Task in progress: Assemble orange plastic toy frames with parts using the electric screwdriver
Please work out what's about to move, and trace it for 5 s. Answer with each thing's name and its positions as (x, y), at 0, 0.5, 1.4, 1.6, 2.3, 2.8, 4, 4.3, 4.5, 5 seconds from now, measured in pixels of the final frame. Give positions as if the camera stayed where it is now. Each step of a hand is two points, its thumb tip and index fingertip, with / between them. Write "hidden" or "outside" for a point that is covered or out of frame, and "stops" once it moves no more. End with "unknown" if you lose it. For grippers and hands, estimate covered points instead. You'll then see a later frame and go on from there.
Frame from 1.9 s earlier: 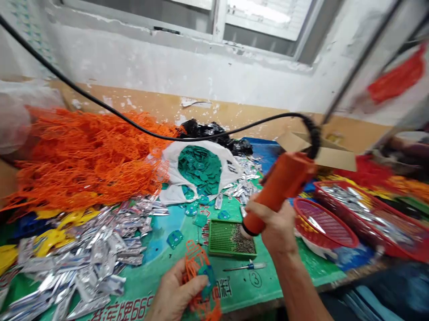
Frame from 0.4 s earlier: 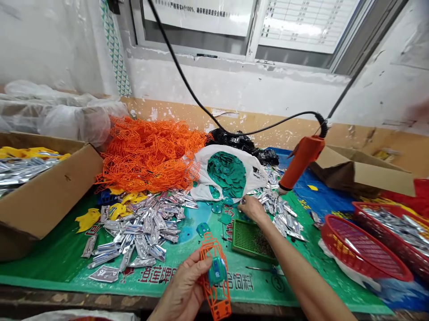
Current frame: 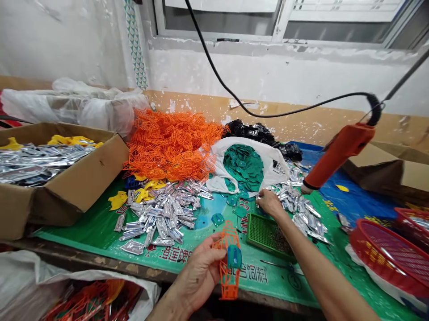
orange toy frame with teal window: (230, 260) (221, 254) (232, 247) (234, 249) (245, 254) (245, 254) (241, 254) (247, 248) stops
silver toy side panel: (258, 196) (244, 216) (242, 255) (240, 267) (259, 271) (258, 273) (259, 274) (260, 274) (256, 272) (255, 274)
left hand: (231, 250)/(229, 234) (222, 240)/(221, 239) (236, 266)/(246, 246) (238, 273)/(247, 247) (238, 289)/(263, 271) (240, 290)/(264, 274) (240, 285)/(259, 277) (238, 278)/(251, 272) (234, 270)/(245, 261) (236, 272)/(253, 266)
right hand: (253, 197)/(256, 194) (244, 217)/(245, 219) (245, 254)/(244, 253) (247, 263)/(245, 263) (267, 285)/(259, 288) (266, 284)/(259, 285) (259, 285)/(248, 272) (264, 273)/(257, 269) (262, 272)/(255, 269) (263, 277)/(255, 270)

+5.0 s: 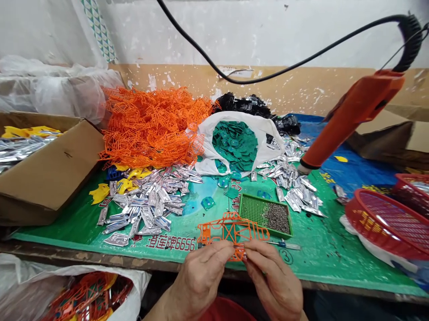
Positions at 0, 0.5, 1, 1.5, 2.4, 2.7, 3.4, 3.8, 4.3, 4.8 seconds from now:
orange toy frame with teal window: (233, 233) (232, 230) (231, 236) (230, 236) (231, 240) (230, 241) (232, 242) (233, 241) (232, 237) (231, 234)
silver toy side panel: (241, 258) (234, 257) (232, 258) (234, 261) (231, 268) (229, 268) (230, 269) (226, 267) (226, 259) (228, 255)
left hand: (222, 257)/(240, 250) (218, 250)/(234, 249) (223, 251)/(225, 252) (224, 255)/(232, 259) (223, 264)/(232, 268) (224, 267)/(232, 271) (221, 267)/(231, 268) (216, 265)/(232, 270) (217, 264)/(229, 250) (224, 255)/(235, 250)
right hand: (250, 259)/(241, 254) (243, 265)/(235, 261) (248, 262)/(237, 254) (248, 263)/(239, 261) (243, 269)/(236, 265) (244, 269)/(237, 265) (244, 271)/(236, 266) (243, 269)/(233, 260) (244, 261)/(233, 249) (244, 262)/(238, 255)

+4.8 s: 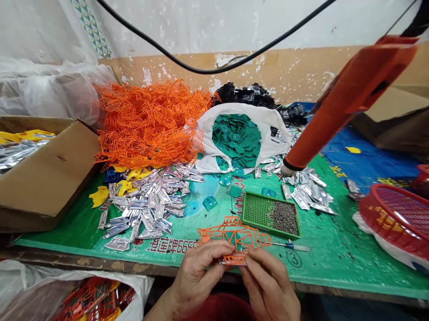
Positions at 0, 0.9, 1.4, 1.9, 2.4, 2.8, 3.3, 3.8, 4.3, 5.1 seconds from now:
orange toy frame with teal window: (235, 238) (233, 238) (235, 239) (239, 236) (239, 237) (240, 238) (239, 240) (231, 247) (235, 250) (224, 250)
silver toy side panel: (231, 262) (233, 264) (235, 265) (236, 258) (235, 259) (236, 260) (236, 261) (242, 276) (237, 272) (230, 265)
left hand: (227, 261)/(238, 257) (221, 259)/(234, 263) (221, 260)/(234, 257) (221, 259)/(230, 262) (222, 261)/(231, 263) (223, 259)/(234, 257) (222, 261)/(234, 244) (222, 270)/(241, 270) (231, 281)/(244, 273) (231, 271)/(235, 288)
right hand: (249, 269)/(242, 262) (245, 268)/(242, 264) (251, 268)/(242, 258) (252, 266)/(245, 257) (252, 266)/(244, 256) (252, 266)/(245, 258) (253, 266)/(245, 259) (248, 276)/(245, 269) (256, 281)/(247, 279) (232, 268)/(231, 277)

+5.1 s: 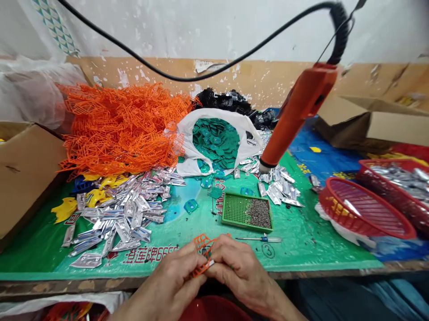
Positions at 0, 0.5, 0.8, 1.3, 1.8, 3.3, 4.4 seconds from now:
orange electric screwdriver: (295, 116) (295, 116) (303, 115) (284, 159) (282, 165) (264, 171) (258, 174)
silver toy side panel: (208, 265) (201, 243) (205, 241) (208, 243) (208, 245) (210, 241) (210, 241)
left hand: (209, 270)/(214, 286) (208, 243)/(206, 252) (212, 240)/(213, 250) (214, 241)/(214, 250) (212, 242)/(209, 254) (217, 239)/(218, 240) (216, 243)/(218, 244)
right hand: (209, 266)/(209, 276) (282, 183)/(308, 166) (277, 136)/(284, 123) (249, 183)/(255, 181) (249, 187)/(254, 186) (227, 197)/(245, 159) (218, 207)/(228, 190)

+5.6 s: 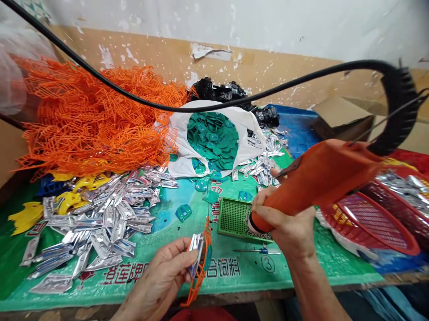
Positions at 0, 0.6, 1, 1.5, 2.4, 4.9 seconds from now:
orange electric screwdriver: (312, 183) (304, 186) (304, 187) (299, 186) (306, 200) hidden
orange toy frame with teal window: (202, 262) (203, 259) (203, 259) (205, 263) (209, 271) (181, 285)
silver toy side panel: (196, 251) (196, 248) (197, 248) (201, 253) (207, 254) (174, 284)
left hand: (203, 250)/(203, 254) (204, 248)/(202, 250) (204, 248)/(203, 239) (208, 254)/(204, 250) (210, 248)/(207, 246) (177, 288)/(187, 267)
right hand: (256, 204)/(265, 206) (252, 206)/(262, 211) (252, 205)/(262, 211) (251, 206)/(260, 204) (226, 251)/(248, 186) unknown

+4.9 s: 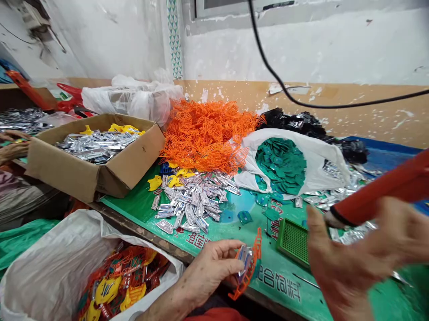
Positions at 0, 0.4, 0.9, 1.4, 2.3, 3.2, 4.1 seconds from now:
orange toy frame with teal window: (250, 266) (216, 256) (214, 242) (239, 239) (259, 243) (260, 254) (260, 266)
silver toy side panel: (244, 262) (203, 251) (211, 232) (217, 216) (257, 231) (258, 232) (260, 243)
silver toy side panel: hidden hidden (237, 232) (256, 241) (261, 259) (258, 278) (260, 293)
left hand: (250, 264)/(254, 257) (211, 239)/(212, 238) (205, 220)/(203, 236) (220, 231)/(226, 220) (256, 262)/(263, 261) (248, 272)/(256, 266) (249, 284)/(254, 280)

